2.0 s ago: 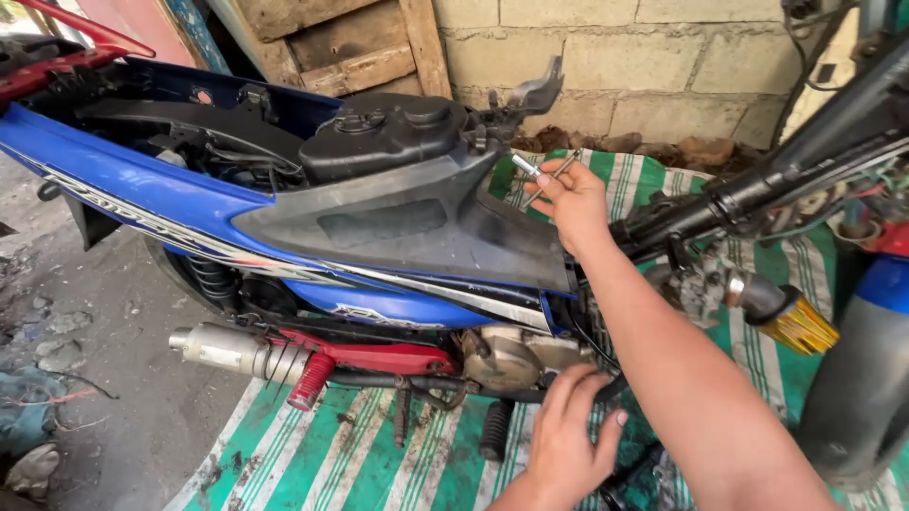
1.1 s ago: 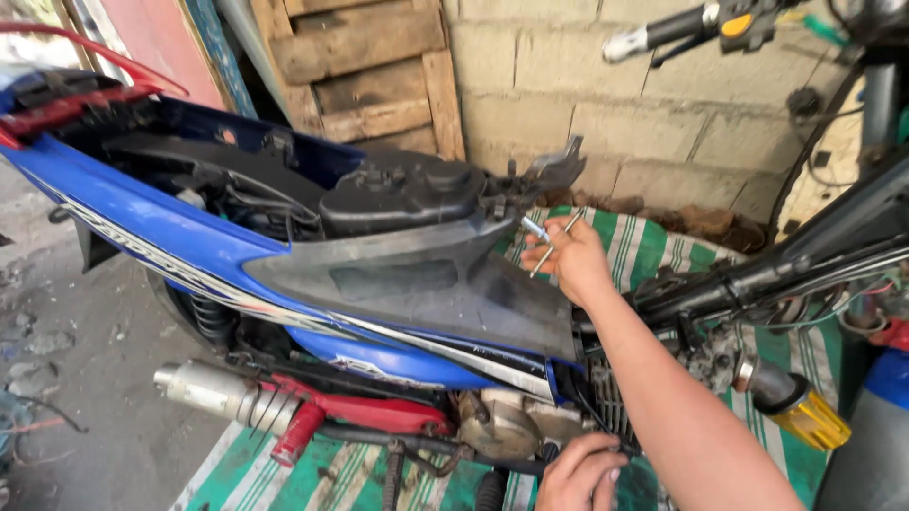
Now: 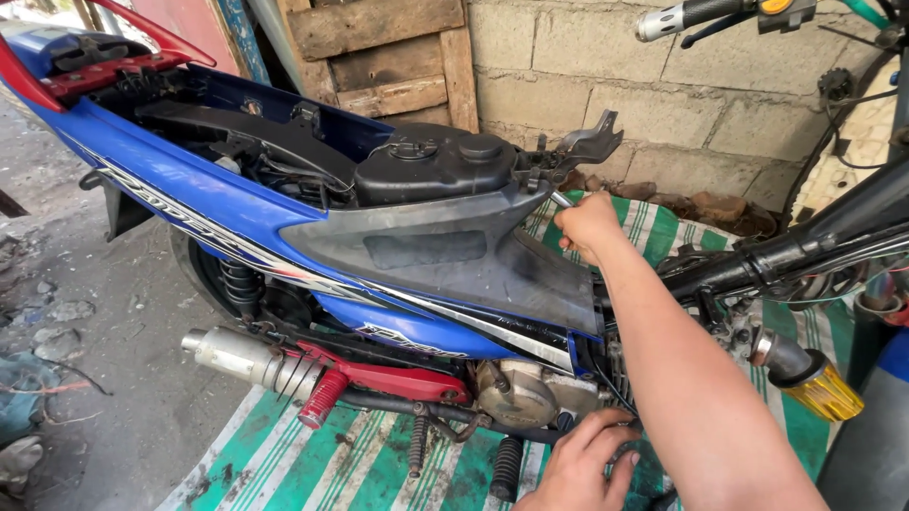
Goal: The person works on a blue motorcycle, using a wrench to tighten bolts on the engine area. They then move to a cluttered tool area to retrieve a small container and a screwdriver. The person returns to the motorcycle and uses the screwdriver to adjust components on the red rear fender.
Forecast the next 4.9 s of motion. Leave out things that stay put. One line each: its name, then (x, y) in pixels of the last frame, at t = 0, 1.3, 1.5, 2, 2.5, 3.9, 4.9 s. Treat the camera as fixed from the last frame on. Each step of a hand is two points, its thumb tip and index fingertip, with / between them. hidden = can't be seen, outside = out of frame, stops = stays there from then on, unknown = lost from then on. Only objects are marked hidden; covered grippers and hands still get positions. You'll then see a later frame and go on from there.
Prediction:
silver T-handle socket wrench: (565, 203) outside outside outside outside outside outside
left hand: (632, 452)/(637, 436) (612, 437)/(572, 376) (614, 409)/(564, 344) (610, 317)/(578, 262) (633, 352)/(613, 314) outside outside
right hand: (558, 222)/(579, 208) outside outside outside outside outside outside

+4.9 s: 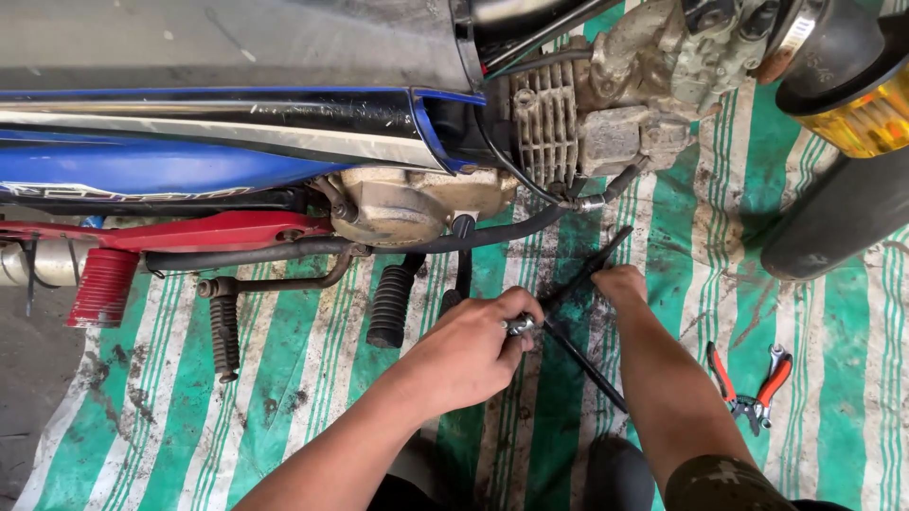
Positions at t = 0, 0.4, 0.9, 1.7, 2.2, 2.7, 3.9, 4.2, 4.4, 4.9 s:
silver T-handle socket wrench: (520, 325) (515, 322) (494, 314) (491, 310) (497, 318) hidden (428, 323) (464, 318) hidden hidden
black ratchet handle: (579, 362) (579, 362) (579, 362) (549, 310) (591, 340) (718, 442) (700, 450) outside outside (644, 408)
black socket extension bar: (594, 263) (594, 263) (594, 263) (593, 261) (601, 266) (593, 403) (553, 426) (570, 423) outside (594, 410)
silver open-end wrench: hidden hidden hidden (551, 291) (592, 274) (633, 332) (686, 293) (609, 426) (574, 501) (617, 313)
left hand: (513, 349)/(537, 331) (506, 338)/(534, 323) (542, 318)/(522, 317) (507, 317)/(512, 319) (509, 329)/(531, 317) (588, 389)/(597, 286) (495, 277)/(508, 289) (540, 278)/(541, 297) (586, 332)/(579, 326) (528, 267)/(521, 296)
right hand: (597, 277)/(605, 285) (611, 292)/(609, 295) (498, 340)/(510, 331) (531, 330)/(555, 315) (577, 321)/(592, 301) (638, 356)/(650, 370) (658, 406)/(654, 349) outside outside (651, 403)/(570, 386)

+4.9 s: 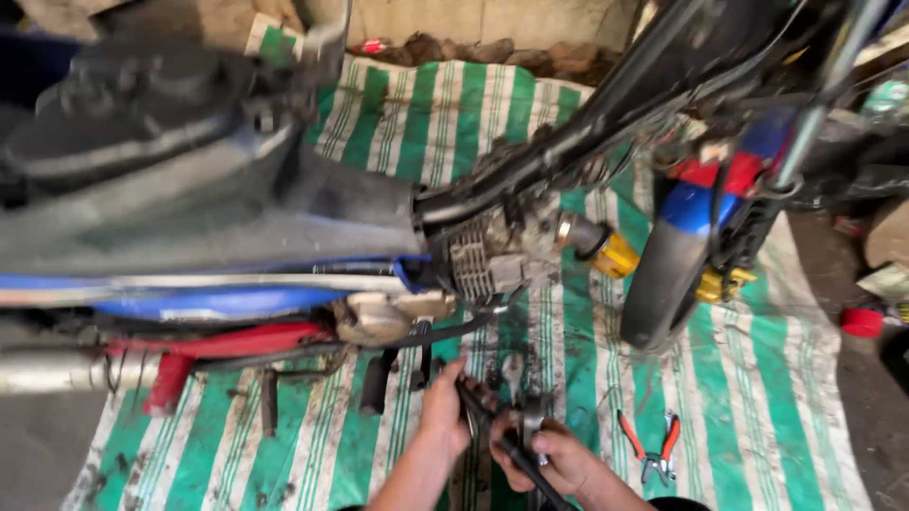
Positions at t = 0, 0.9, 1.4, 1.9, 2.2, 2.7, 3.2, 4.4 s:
black ratchet handle: (537, 443) outside hidden outside outside outside outside outside
black socket extension bar: (500, 440) outside outside outside outside outside outside outside
silver open-end wrench: (514, 380) outside hidden outside outside outside outside outside
left hand: (465, 357)/(462, 377) outside outside outside outside outside outside outside
right hand: (534, 434)/(492, 433) outside unknown

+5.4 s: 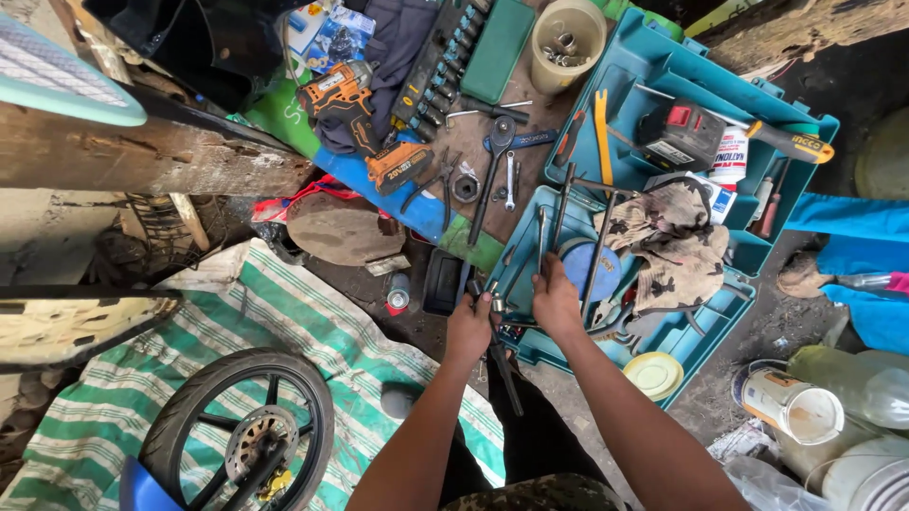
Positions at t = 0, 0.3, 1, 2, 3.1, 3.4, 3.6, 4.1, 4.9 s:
black socket extension bar: (497, 355) (509, 375) (576, 372) (517, 265) (517, 307) hidden hidden hidden hidden
silver open-end wrench: (541, 238) (548, 257) stops
left hand: (488, 291)/(493, 310) (495, 304)/(490, 316) (520, 275)/(526, 237) (414, 394)/(418, 388) outside outside outside outside outside
right hand: (538, 274)/(547, 252) (499, 343)/(501, 331) (571, 390)/(563, 370) (511, 300)/(526, 283) (550, 477)/(553, 454) outside outside (567, 451)/(571, 426) outside

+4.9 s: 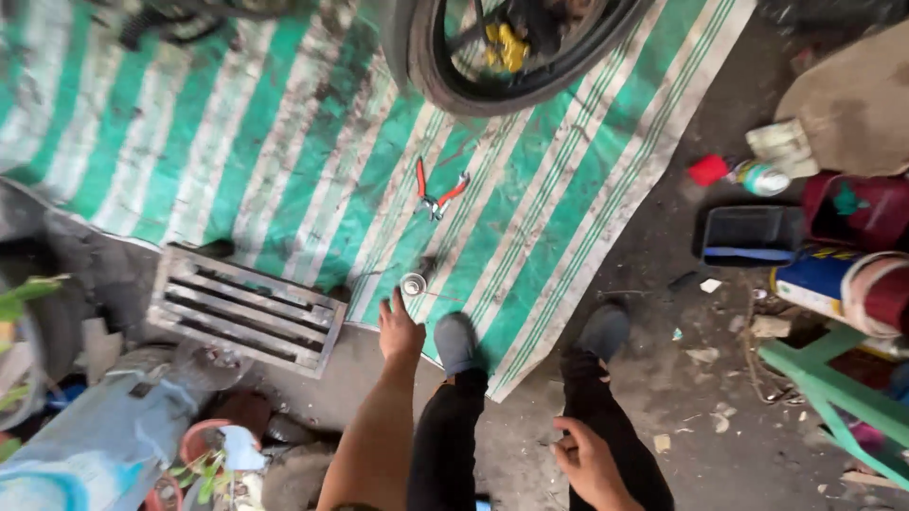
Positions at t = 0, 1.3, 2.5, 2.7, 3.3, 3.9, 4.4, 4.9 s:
aerosol spray can with red straw: (416, 281) (857, 495) outside outside stops
left hand: (414, 328)/(394, 287) outside unknown
right hand: (552, 448)/(550, 424) outside outside outside outside outside outside outside

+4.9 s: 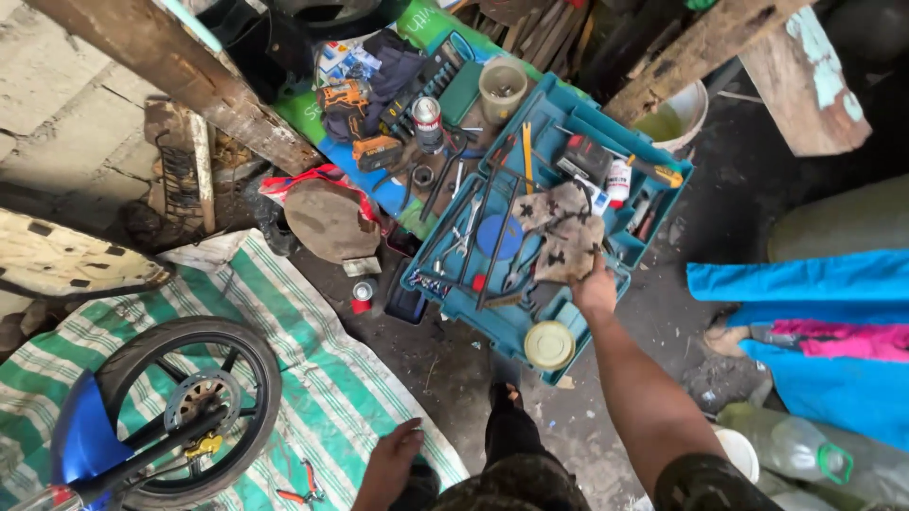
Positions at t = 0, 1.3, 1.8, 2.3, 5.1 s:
beige rag with black pattern: (562, 231) outside outside outside hidden
right hand: (569, 278)/(595, 253) outside outside (524, 312)/(520, 312) unknown

